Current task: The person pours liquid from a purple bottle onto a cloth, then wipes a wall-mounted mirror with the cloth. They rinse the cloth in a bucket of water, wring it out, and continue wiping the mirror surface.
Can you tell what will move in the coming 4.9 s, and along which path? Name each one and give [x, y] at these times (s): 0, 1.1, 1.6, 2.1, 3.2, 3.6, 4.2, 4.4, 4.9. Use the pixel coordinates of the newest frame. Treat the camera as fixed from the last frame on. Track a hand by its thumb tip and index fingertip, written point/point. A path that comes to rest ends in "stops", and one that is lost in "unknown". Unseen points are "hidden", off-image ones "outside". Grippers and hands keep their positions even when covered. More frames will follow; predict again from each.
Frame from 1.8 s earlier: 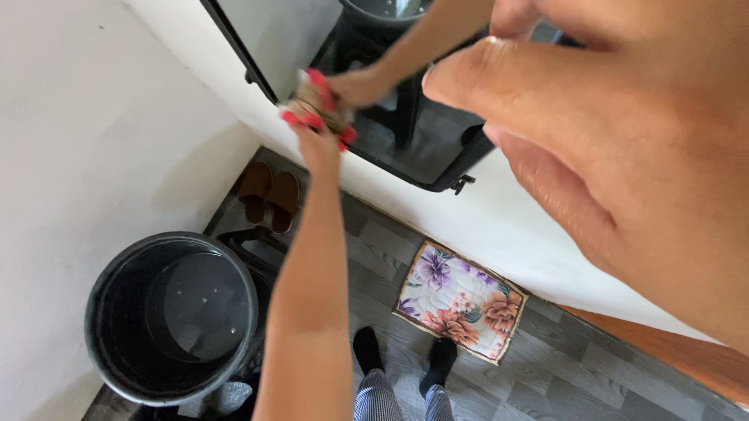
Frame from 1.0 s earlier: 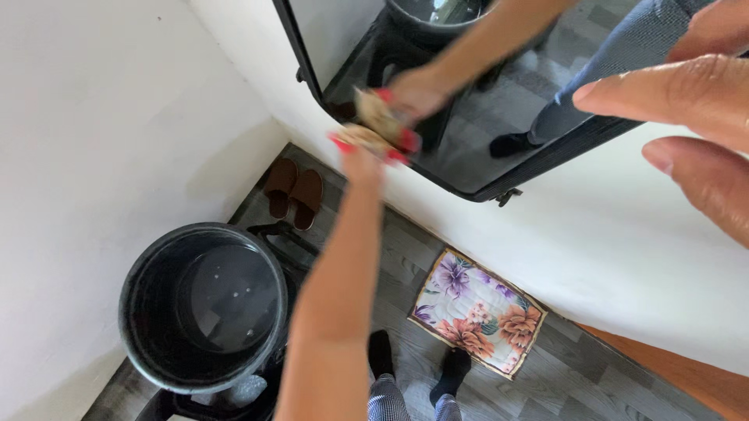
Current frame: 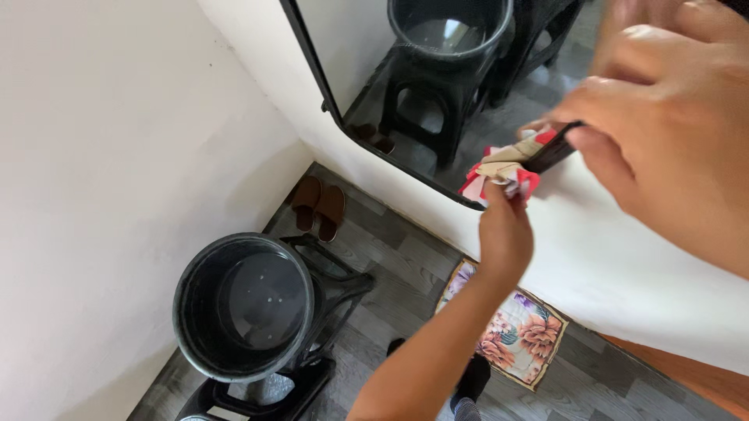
beige, red and white cleaning cloth: [501, 178] [481, 157] [494, 184] [404, 178] [383, 199] [303, 57] [546, 67] [571, 84] [333, 63]
left hand: [511, 193]/[503, 184] [496, 189]/[478, 153] [494, 219]/[500, 192] [403, 189]/[401, 173] [374, 184]/[373, 177] [300, 57]/[286, 51] [568, 97]/[553, 49] [595, 124]/[583, 94] [330, 50]/[317, 48]
right hand: [584, 133]/[573, 115] [586, 121]/[595, 116] [591, 133]/[594, 115] [604, 113]/[600, 108] [637, 144]/[677, 161] [625, 136]/[652, 150] [619, 133]/[646, 139] [627, 139]/[661, 147] [633, 139]/[671, 155]

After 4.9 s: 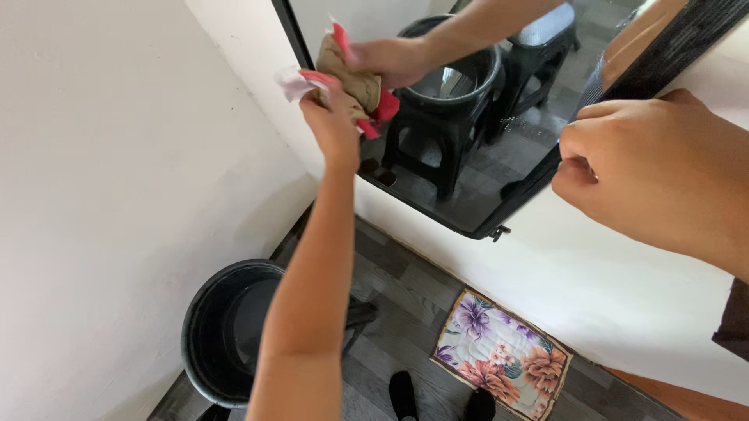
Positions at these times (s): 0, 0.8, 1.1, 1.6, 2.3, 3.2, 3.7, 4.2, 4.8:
beige, red and white cleaning cloth: [330, 99] [536, 122] [509, 153] [399, 136] [496, 138] [320, 122] [434, 123] [390, 150] [459, 61]
left hand: [327, 89]/[316, 86] [537, 170]/[543, 125] [505, 181]/[530, 154] [396, 153]/[398, 140] [492, 166]/[494, 139] [329, 133]/[327, 121] [439, 142]/[439, 128] [379, 151]/[372, 143] [461, 101]/[462, 87]
right hand: [573, 168]/[603, 181] [577, 160]/[615, 166] [573, 104]/[593, 114] [584, 55]/[602, 68] unknown

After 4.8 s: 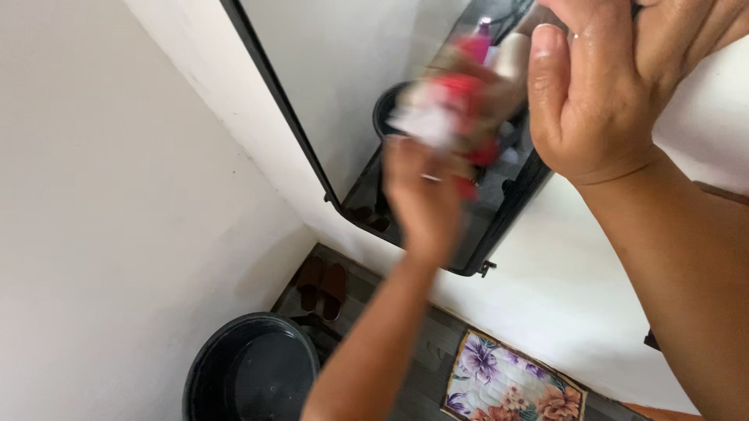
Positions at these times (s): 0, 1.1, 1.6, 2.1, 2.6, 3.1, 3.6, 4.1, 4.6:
beige, red and white cleaning cloth: [433, 123] [302, 147] [498, 191] [416, 192] [326, 141] [412, 26] [522, 41] [384, 35] [267, 6]
left hand: [439, 154]/[438, 144] [302, 151]/[301, 150] [497, 214]/[508, 193] [420, 213]/[422, 198] [323, 142]/[318, 133] [448, 86]/[440, 48] [553, 116]/[574, 68] [396, 83]/[394, 52] [283, 45]/[276, 20]
right hand: [567, 63]/[561, 17] [591, 38]/[578, 14] unknown

